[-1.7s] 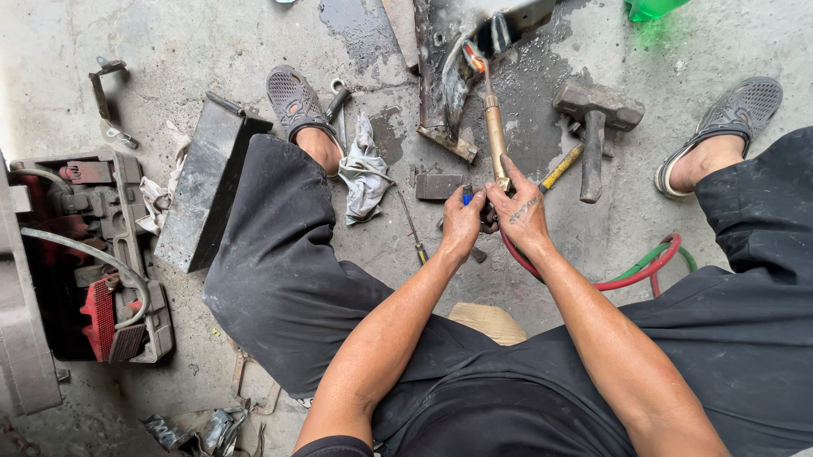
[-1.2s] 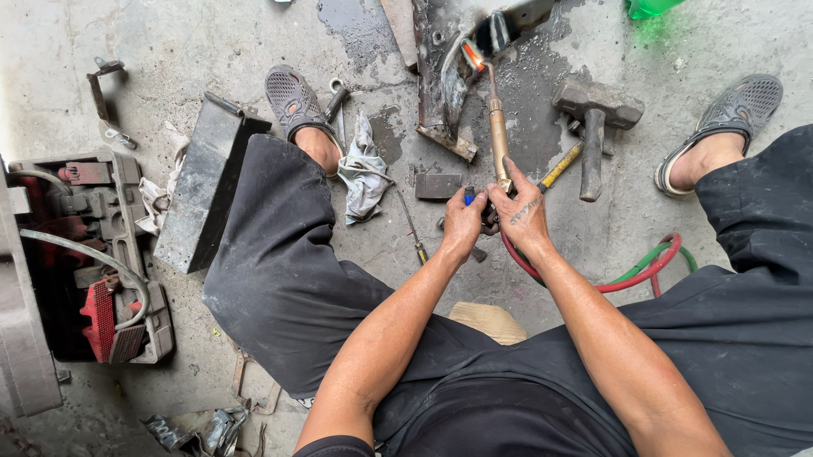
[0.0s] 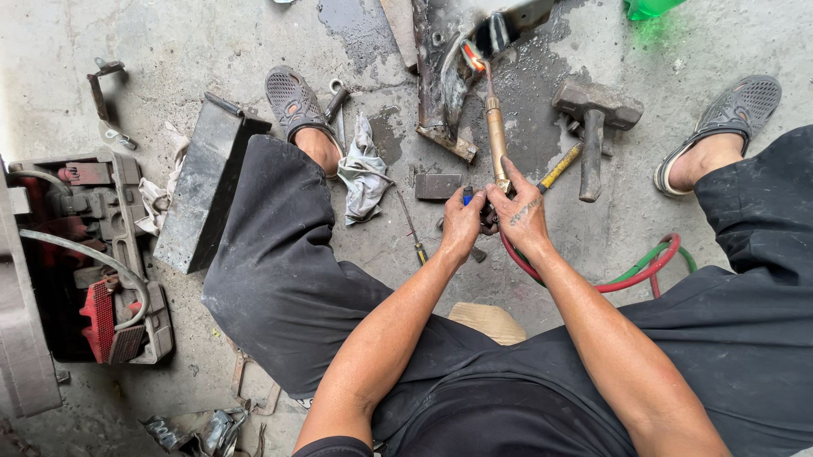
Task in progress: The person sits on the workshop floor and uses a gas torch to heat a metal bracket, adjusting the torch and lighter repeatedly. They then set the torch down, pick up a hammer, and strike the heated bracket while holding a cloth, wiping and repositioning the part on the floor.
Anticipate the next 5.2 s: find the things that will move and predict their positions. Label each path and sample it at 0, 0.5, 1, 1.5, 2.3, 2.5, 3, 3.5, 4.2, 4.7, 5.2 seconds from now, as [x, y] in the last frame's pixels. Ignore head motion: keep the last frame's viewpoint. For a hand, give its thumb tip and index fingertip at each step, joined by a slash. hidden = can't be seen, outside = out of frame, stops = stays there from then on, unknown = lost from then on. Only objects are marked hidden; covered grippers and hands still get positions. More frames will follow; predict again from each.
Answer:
blue lighter: [466, 197] [466, 196] [469, 198] [467, 197] [467, 196] [469, 196] [466, 194] [465, 194] [462, 193] [470, 198] [480, 224]
left hand: [482, 192]/[485, 196] [480, 191]/[484, 194] [484, 193]/[486, 197] [481, 190]/[485, 196] [482, 188]/[486, 195] [483, 189]/[487, 195] [480, 187]/[483, 195] [479, 188]/[483, 195] [475, 185]/[480, 193] [484, 192]/[487, 200] [501, 228]/[495, 220]
right hand: [491, 185]/[507, 156] [490, 185]/[505, 156] [491, 185]/[508, 158] [490, 184]/[506, 157] [491, 185]/[507, 157] [491, 183]/[508, 155] [489, 183]/[505, 153] [488, 183]/[505, 154] [485, 183]/[501, 152] [493, 188]/[511, 161] [510, 216]/[510, 186]

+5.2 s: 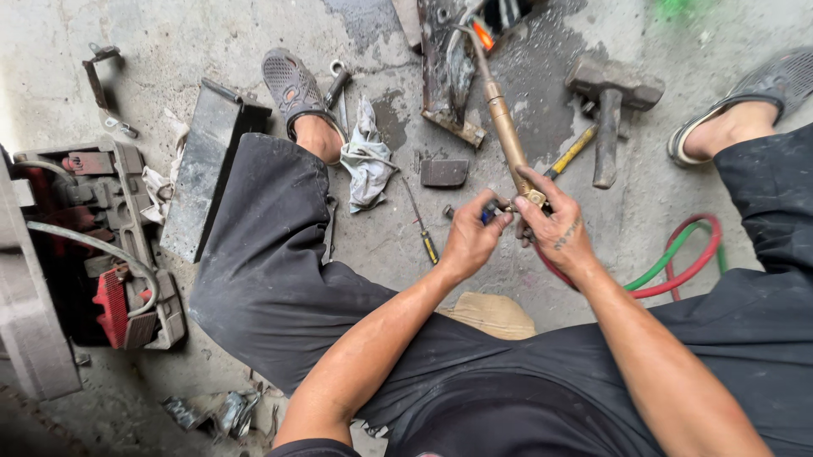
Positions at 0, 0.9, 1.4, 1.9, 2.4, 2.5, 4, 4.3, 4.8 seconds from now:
brass gas torch with hoses: [507, 135] [474, 229] [482, 223] stops
blue lighter: [488, 215] [487, 268] [466, 263] stops
short sledge hammer: [612, 104] [612, 104] [612, 104] [620, 92] [573, 90] [550, 77] [554, 75] [552, 95] [548, 107]
crumpled pale grey cloth: [367, 157] [367, 157] [377, 162] [415, 84] [418, 85] [418, 85] [414, 86] stops
scorched sheet-metal bracket: [467, 28] [467, 28] [467, 28] [467, 28] outside outside outside outside outside
left hand: [509, 216]/[503, 208] [495, 282]/[488, 271] [361, 169]/[359, 156] [419, 118]/[417, 112] [464, 103]/[458, 100] [467, 103]/[455, 98] [464, 92]/[457, 88] [426, 114]/[425, 120] [466, 95]/[446, 90]
right hand: [519, 205]/[519, 172] [498, 266]/[491, 226] [588, 146]/[618, 111] [610, 102]/[595, 104] [557, 148]/[567, 133] [542, 140]/[550, 123] [555, 145]/[573, 109] [557, 163]/[569, 130] [549, 173]/[562, 139]

